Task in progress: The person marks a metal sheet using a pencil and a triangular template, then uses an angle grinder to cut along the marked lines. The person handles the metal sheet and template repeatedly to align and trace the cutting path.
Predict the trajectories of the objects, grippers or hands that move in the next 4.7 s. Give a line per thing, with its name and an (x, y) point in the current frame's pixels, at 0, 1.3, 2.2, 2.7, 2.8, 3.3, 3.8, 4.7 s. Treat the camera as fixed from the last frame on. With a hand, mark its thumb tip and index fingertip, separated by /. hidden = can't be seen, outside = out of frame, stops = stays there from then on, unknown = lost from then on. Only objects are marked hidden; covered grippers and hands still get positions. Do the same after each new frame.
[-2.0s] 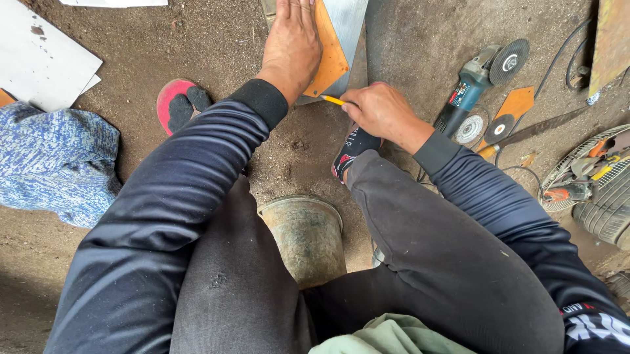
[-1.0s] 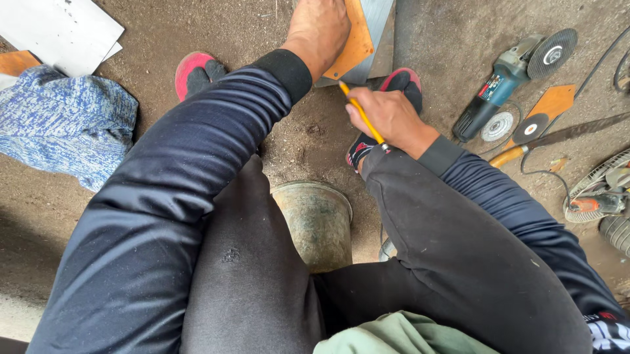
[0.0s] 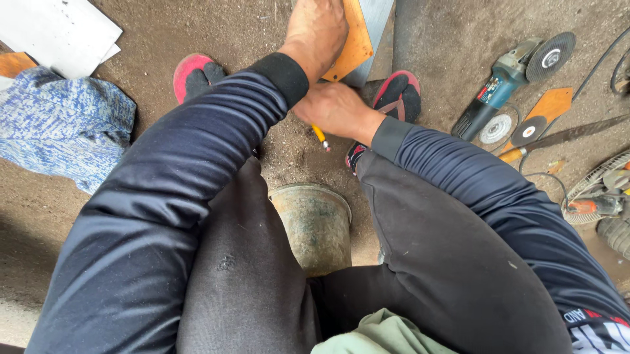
yellow pencil: (318, 131) (419, 90) (364, 53) (354, 33) stops
wide orange template: (354, 41) (331, 48) (349, 7) (339, 4) (345, 3) (350, 11) stops
long metal sheet: (375, 20) (375, 20) (309, 40) (314, 41) (323, 40) stops
left hand: (324, 33)/(326, 17) (281, 54)/(284, 35) (289, 46)/(271, 52) (318, 43)/outside (335, 63)/outside (339, 62)/outside (341, 57)/outside (339, 59)/outside
right hand: (297, 116)/(302, 108) (430, 51)/(377, 87) (351, 59)/(374, 51) (345, 38)/(365, 38) (345, 40)/(364, 42) stops

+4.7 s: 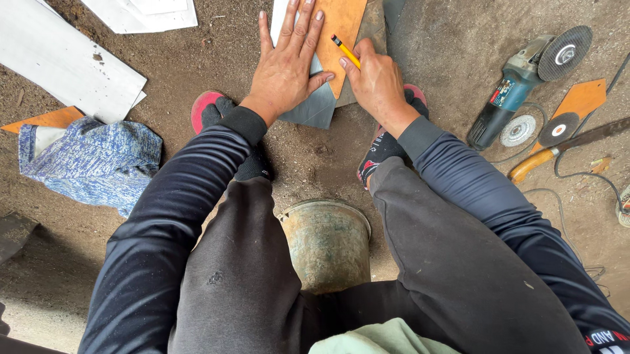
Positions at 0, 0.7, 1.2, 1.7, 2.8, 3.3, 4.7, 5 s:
wide orange template: (338, 28) (338, 23) (335, 18) (335, 22) (331, 13) (332, 14) (332, 10) (329, 2)

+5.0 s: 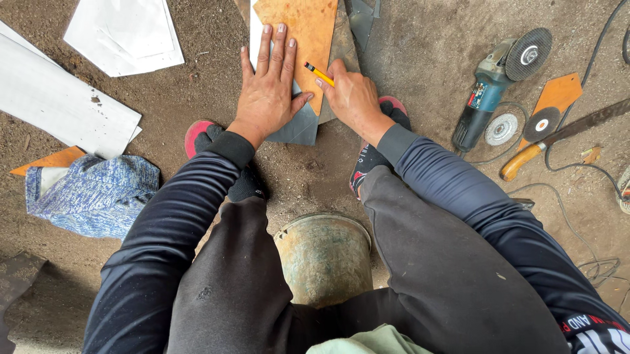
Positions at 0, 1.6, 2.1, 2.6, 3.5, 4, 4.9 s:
yellow pencil: (323, 77) hidden hidden hidden (386, 46) outside (381, 51)
wide orange template: (304, 37) (311, 30) (310, 29) (307, 27) (341, 82) (410, 24) (419, 14)
long metal sheet: (296, 87) (296, 87) (296, 87) (296, 87) (290, 25) (245, 25) (246, 3)
left hand: (313, 95)/(290, 37) (308, 95)/(288, 40) (309, 95)/(288, 39) (310, 95)/(288, 40) (294, 101)/(268, 69) (161, 70)/(160, 86) unknown

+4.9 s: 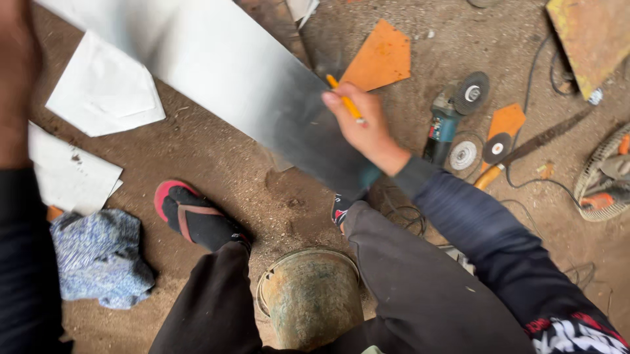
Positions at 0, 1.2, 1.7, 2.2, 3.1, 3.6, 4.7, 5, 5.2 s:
yellow pencil: (345, 99) (549, 150) (548, 128) (468, 125) (295, 120) (275, 116) (285, 120) stops
long metal sheet: (222, 64) (263, 96) (263, 96) (281, 107) (273, 99) (270, 97) (249, 115) (244, 123) (244, 123)
narrow orange template: (505, 122) (537, 127) (521, 122) (444, 128) (269, 141) (256, 134) (260, 138) stops
right hand: (325, 95)/(329, 96) (523, 119)/(550, 122) (502, 106)/(549, 98) unknown

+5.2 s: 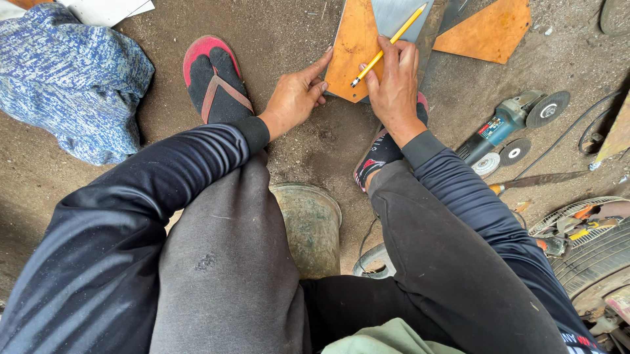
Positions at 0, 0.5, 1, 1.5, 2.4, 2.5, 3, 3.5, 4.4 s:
narrow orange template: (353, 53) (354, 52) (353, 53) (355, 55) (355, 55) (355, 55) (356, 49) (357, 39) (356, 39)

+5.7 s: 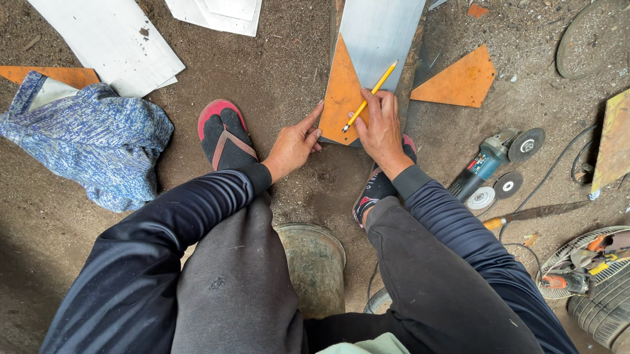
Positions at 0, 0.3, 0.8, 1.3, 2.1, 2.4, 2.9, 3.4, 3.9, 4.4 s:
long metal sheet: (377, 41) (377, 41) (364, 56) stops
left hand: (320, 132)/(322, 100) (314, 128)/(319, 112) (316, 128)/(327, 132) (319, 134)/(319, 103) stops

